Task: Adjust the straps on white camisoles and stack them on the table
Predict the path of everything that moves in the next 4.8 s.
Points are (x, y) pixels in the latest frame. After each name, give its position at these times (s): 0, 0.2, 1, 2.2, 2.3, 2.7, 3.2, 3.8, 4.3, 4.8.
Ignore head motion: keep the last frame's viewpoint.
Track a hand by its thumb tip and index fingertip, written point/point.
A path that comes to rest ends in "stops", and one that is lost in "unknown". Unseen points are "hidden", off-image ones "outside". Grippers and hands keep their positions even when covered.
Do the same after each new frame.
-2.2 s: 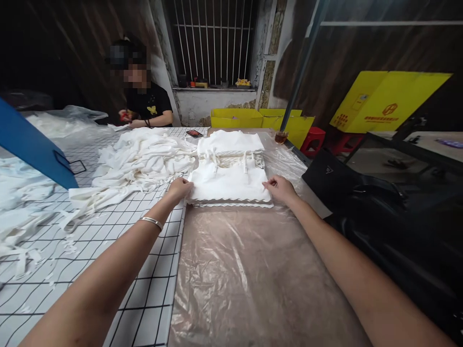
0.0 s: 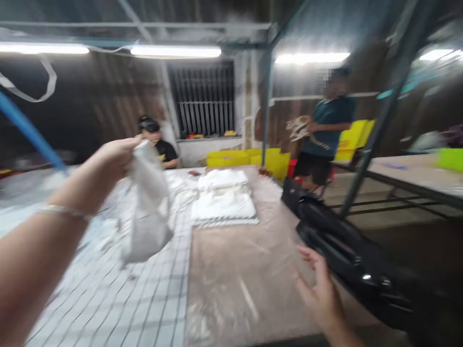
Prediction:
white camisole: hidden (181, 229) (231, 281) (233, 254) (231, 273) (230, 280) (242, 258) (236, 179) (236, 271) (238, 283)
right hand: (295, 269)/(299, 252) (273, 265)/(277, 252) (260, 289)/(259, 270) (266, 261)/(270, 253) (271, 280)/(268, 262) (244, 255)/(242, 248) (256, 230)/(262, 221) (268, 168)/(273, 165) (290, 285)/(284, 281) (293, 288)/(296, 295)

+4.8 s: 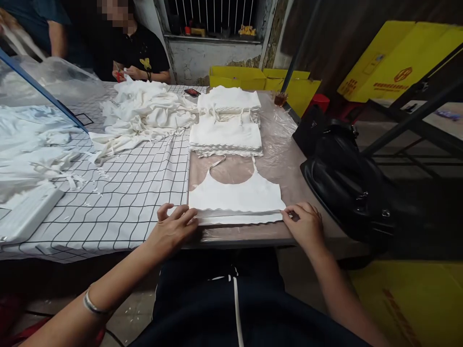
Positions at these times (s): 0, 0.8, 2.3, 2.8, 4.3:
white camisole: (236, 200) (240, 211) (201, 200) (253, 210) (229, 220)
left hand: (187, 221)/(196, 223) (212, 243)/(216, 219) (215, 187)/(236, 193) (215, 185)/(223, 186) (222, 179)/(229, 183)
right hand: (285, 209)/(285, 214) (280, 205)/(286, 206) (205, 140)/(209, 137) (229, 213)/(227, 209) (218, 193)/(220, 195)

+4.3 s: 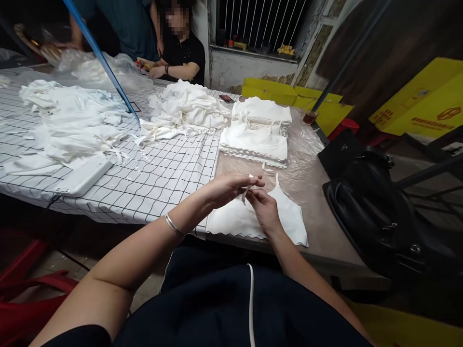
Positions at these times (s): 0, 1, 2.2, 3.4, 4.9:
left hand: (256, 179)/(261, 185) (244, 163)/(247, 165) (243, 204)/(238, 207) (244, 202)/(235, 209) (242, 251)/(246, 224)
right hand: (247, 192)/(246, 194) (243, 210)/(240, 209) (246, 192)/(248, 194) (246, 199)/(248, 203) (252, 159)/(258, 161)

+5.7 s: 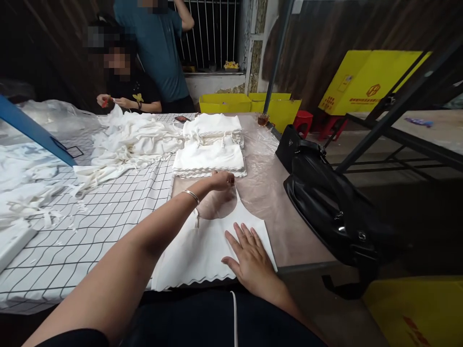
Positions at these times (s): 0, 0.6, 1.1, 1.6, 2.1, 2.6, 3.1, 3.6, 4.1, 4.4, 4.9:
white camisole: (213, 249) (212, 248) (210, 250) (220, 247) (221, 247) (226, 250) (222, 250) (220, 252) stops
left hand: (230, 185)/(233, 186) (212, 172)/(209, 172) (238, 222)/(239, 220) (248, 201)/(250, 202) (236, 208)/(241, 191) (235, 232)/(230, 228) (238, 231)/(236, 228) (237, 228)/(236, 233) stops
right hand: (223, 258)/(224, 232) (223, 256)/(225, 232) (248, 221)/(238, 227) (249, 241)/(244, 251) (261, 221)/(256, 229) (251, 210)/(252, 210) (240, 215)/(243, 215) (235, 222)/(236, 223) stops

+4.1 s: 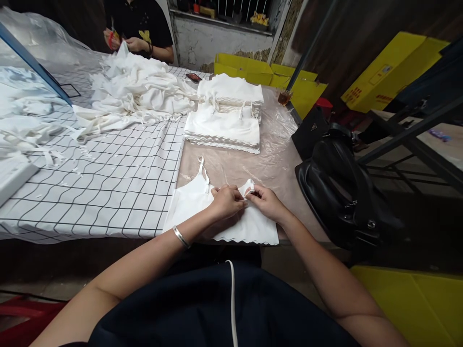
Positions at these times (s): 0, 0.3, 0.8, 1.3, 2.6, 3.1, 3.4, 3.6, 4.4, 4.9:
white camisole: (226, 221) (225, 221) (225, 222) (219, 216) (221, 213) (222, 215) (226, 165) (237, 76) (228, 128) (234, 127)
left hand: (245, 202)/(242, 207) (245, 202)/(240, 208) (246, 202)/(241, 208) (248, 218)/(251, 203) (184, 215)/(171, 220) unknown
right hand: (246, 196)/(245, 197) (245, 196)/(244, 198) (245, 197)/(244, 199) (252, 188)/(253, 188) (271, 219)/(273, 223) (273, 213)/(280, 216) (287, 140)/(298, 146) (295, 69)/(310, 75) (255, 137)/(262, 136) unknown

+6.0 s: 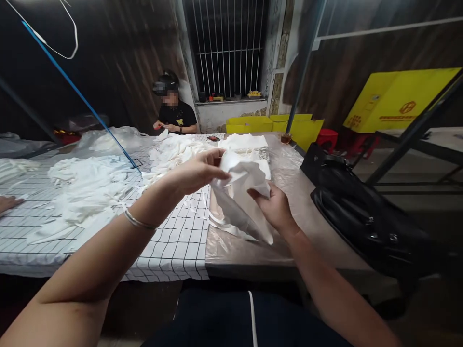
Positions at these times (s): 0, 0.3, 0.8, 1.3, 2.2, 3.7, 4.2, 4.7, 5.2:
white camisole: (241, 198) (256, 192) (250, 160) (285, 187) (296, 214) (302, 211) (257, 137) (255, 228) (250, 235)
left hand: (229, 174)/(235, 164) (206, 191)/(216, 186) (205, 141)/(204, 140) (232, 203)/(233, 203) (298, 231)/(306, 228) (258, 217)/(254, 227) (210, 127)/(206, 136) (207, 243)/(211, 250) (210, 227)/(210, 227)
right hand: (248, 188)/(253, 191) (294, 179)/(297, 180) (297, 144)/(304, 146) (298, 193)/(307, 206) (320, 217)/(334, 232) unknown

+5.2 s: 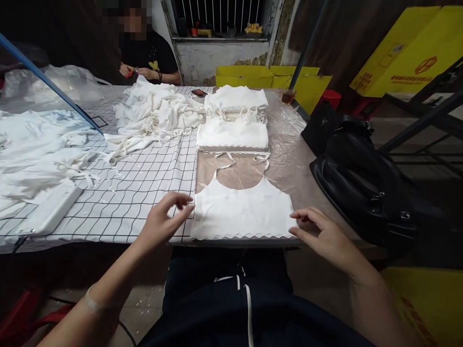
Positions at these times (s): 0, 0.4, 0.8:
left hand: (196, 205)/(196, 204) (219, 180)/(216, 183) (234, 220)/(230, 199)
right hand: (286, 228)/(286, 220) (230, 183)/(237, 192) (210, 170)/(211, 169)

